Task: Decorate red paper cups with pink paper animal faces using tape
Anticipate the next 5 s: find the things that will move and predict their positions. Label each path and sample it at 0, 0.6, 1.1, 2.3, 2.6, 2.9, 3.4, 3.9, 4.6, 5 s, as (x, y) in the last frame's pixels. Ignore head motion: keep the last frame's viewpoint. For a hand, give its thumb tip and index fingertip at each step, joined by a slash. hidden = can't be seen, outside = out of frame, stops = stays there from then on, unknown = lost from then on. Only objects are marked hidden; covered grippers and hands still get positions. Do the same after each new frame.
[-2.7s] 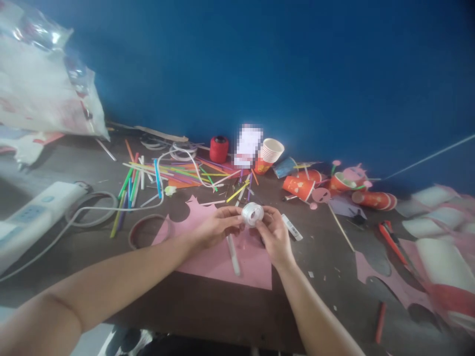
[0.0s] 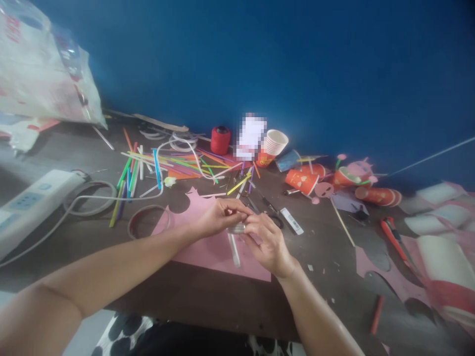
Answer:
small roll of clear tape: (238, 227) (234, 234) (237, 231) (249, 219) (249, 219) (251, 214) (248, 216) (246, 220) stops
left hand: (248, 215)/(252, 216) (246, 224)/(244, 228) (243, 207)/(241, 212) (241, 217)/(244, 217) (241, 221)/(244, 220) (242, 217)/(246, 217) (241, 216)/(244, 218) (238, 220)/(246, 225) (237, 220)/(250, 228) (238, 220)/(250, 228)
right hand: (245, 234)/(243, 236) (242, 238)/(237, 239) (243, 239)/(237, 237) (252, 224)/(250, 218) (252, 224)/(249, 219) (255, 220)/(256, 217) (252, 221)/(255, 220) (249, 226)/(249, 221) stops

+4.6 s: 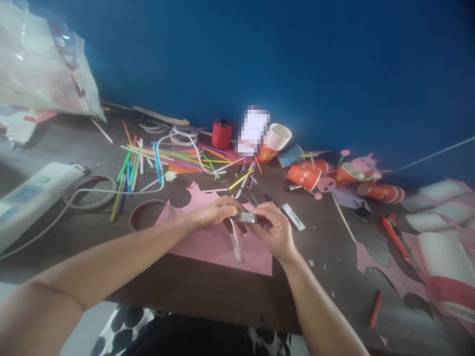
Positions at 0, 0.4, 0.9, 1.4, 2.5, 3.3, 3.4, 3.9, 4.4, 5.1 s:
small roll of clear tape: (247, 218) (248, 217) (248, 216) (247, 215) (246, 214) (255, 205) (254, 206) stops
left hand: (239, 215)/(251, 223) (239, 215)/(252, 222) (241, 218)/(253, 221) (241, 218)/(252, 220) (235, 216)/(250, 221) (243, 206)/(243, 204) (243, 206)/(244, 205) (237, 207)/(239, 212) (234, 208)/(236, 213) (238, 207)/(239, 211)
right hand: (249, 222)/(249, 218) (249, 222)/(251, 218) (251, 220)/(251, 217) (250, 219)/(251, 217) (251, 220)/(250, 216) (261, 216)/(259, 215) (262, 216)/(256, 215) (257, 219)/(249, 216) (255, 219)/(253, 216) (258, 218)/(255, 217)

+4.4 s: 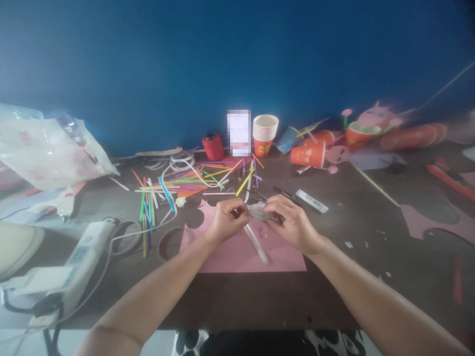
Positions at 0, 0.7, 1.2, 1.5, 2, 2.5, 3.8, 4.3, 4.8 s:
small roll of clear tape: (259, 211) (260, 208) (259, 210) (259, 209) (262, 205) (267, 198) (253, 185) stops
black-handled scissors: hidden hidden hidden hidden hidden (286, 221) (294, 214) (266, 227) (261, 227)
left hand: (244, 214)/(247, 218) (247, 212)/(249, 215) (244, 211)/(243, 217) (244, 208)/(241, 214) (238, 202)/(234, 208) (242, 200)/(238, 204) (232, 196)/(230, 200) stops
right hand: (267, 218)/(263, 217) (269, 217)/(265, 217) (267, 217)/(264, 215) (265, 215)/(266, 211) (264, 213)/(268, 206) (270, 205)/(272, 195) (307, 222)/(310, 223) (276, 228)/(273, 240) (273, 222)/(270, 234)

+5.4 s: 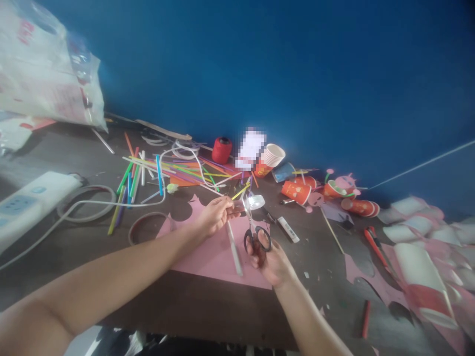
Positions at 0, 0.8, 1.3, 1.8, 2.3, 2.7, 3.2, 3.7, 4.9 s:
black-handled scissors: (254, 229) (260, 228) (293, 236) (311, 253) stops
red paper cup with pink animal face: (296, 193) (296, 193) (296, 193) (296, 193) (281, 193) (266, 192) (283, 190) (243, 207) (248, 213)
left hand: (235, 203)/(230, 207) (235, 202)/(230, 206) (236, 202)/(231, 206) (236, 201)/(232, 204) (238, 203)/(233, 206) (239, 198)/(234, 203) (240, 202)/(235, 207) (220, 188)/(216, 192) (244, 205)/(239, 210)
right hand: (260, 231)/(249, 240) (263, 229)/(256, 238) (291, 246)/(297, 245) (269, 225)/(266, 216) unknown

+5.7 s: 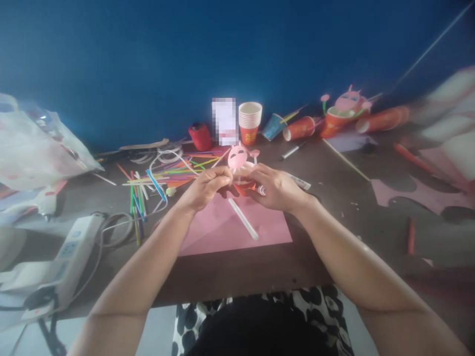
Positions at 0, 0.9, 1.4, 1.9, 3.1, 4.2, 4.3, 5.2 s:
red paper cup with pink animal face: (244, 183) (247, 179) (247, 179) (247, 179) (244, 171) (247, 172) stops
small pink paper circle: hidden (284, 250) (283, 246) (269, 206) (227, 180) stops
left hand: (231, 180)/(229, 185) (227, 177)/(224, 179) (228, 178)/(227, 181) (225, 177)/(223, 180) (220, 172)/(219, 176) (225, 177)/(227, 182) (226, 177)/(228, 182) (226, 173)/(226, 178)
right hand: (249, 190)/(242, 176) (288, 236)/(280, 230) (290, 253)/(287, 255) (269, 203)/(271, 212) (230, 179)/(226, 182) (234, 187)/(228, 187) (234, 188)/(228, 187) (238, 185)/(232, 184)

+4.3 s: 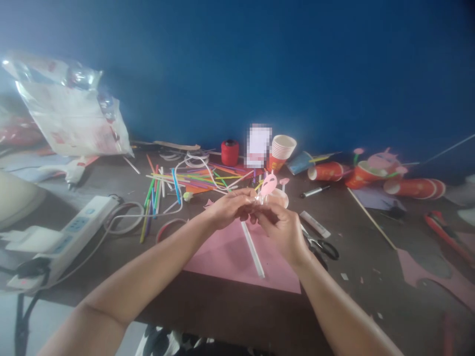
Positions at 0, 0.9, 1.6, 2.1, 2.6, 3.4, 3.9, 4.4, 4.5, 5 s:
red paper cup with pink animal face: (273, 200) (276, 200) (281, 199) stops
left hand: (254, 201)/(254, 206) (254, 197)/(253, 201) (252, 194)/(251, 200) (253, 195)/(252, 201) (254, 196)/(253, 202) (258, 200)/(261, 202) (258, 202)/(262, 203) (259, 204)/(264, 202) stops
right hand: (258, 213)/(252, 210) (262, 212)/(256, 208) (263, 209)/(262, 208) (264, 211)/(263, 209) (265, 213)/(259, 207) (264, 211)/(262, 207) (265, 210)/(263, 205) stops

